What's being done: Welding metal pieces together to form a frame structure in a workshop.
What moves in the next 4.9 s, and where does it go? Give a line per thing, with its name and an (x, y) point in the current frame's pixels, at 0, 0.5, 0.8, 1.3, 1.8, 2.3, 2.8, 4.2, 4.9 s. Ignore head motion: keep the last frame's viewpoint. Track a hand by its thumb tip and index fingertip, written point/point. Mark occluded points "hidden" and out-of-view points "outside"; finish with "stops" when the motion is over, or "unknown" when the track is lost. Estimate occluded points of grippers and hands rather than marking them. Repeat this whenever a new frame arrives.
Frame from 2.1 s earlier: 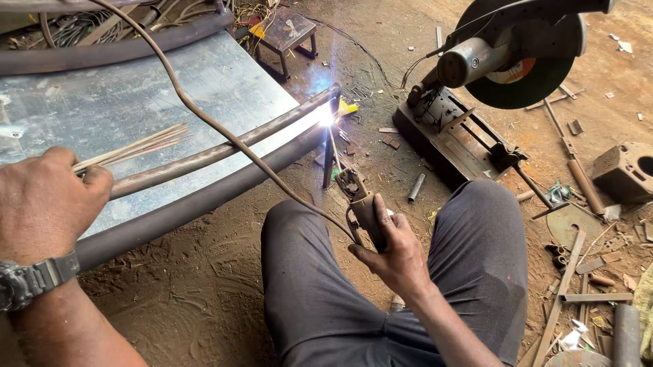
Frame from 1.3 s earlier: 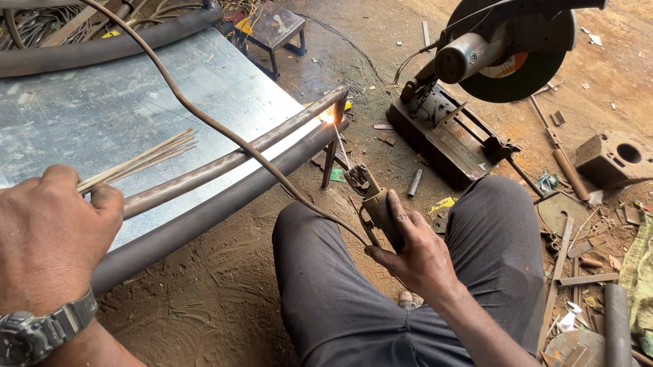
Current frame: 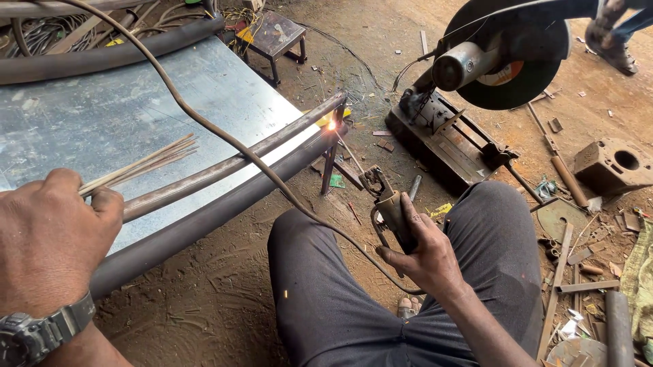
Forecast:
welding electrode holder with rod and cable: (393, 214) (399, 214) (402, 216) (409, 216) (415, 218) (408, 217) stops
right hand: (379, 252)/(405, 196) (384, 251)/(412, 198) (384, 251)/(415, 198) (390, 247)/(420, 198) (394, 247)/(428, 199) (388, 245)/(422, 198) (387, 245)/(418, 199) (383, 245)/(413, 201) (384, 245)/(419, 200)

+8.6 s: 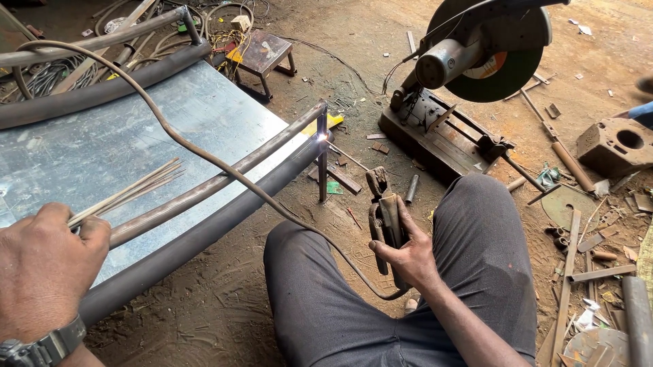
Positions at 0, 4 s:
welding electrode holder with rod and cable: (388, 217) outside
bundle of welding rods: (115, 198) outside
left hand: (86, 222)/(63, 228) outside
right hand: (372, 246)/(400, 200) outside

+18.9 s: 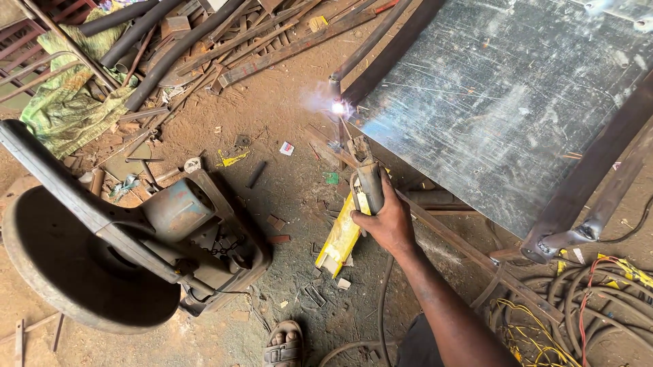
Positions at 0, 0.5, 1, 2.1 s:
welding electrode holder with rod and cable: (368, 181) (369, 181) (403, 169) (365, 170)
right hand: (353, 214)/(383, 164) (354, 213)/(384, 165) (385, 191)/(413, 152) (348, 198)/(383, 148)

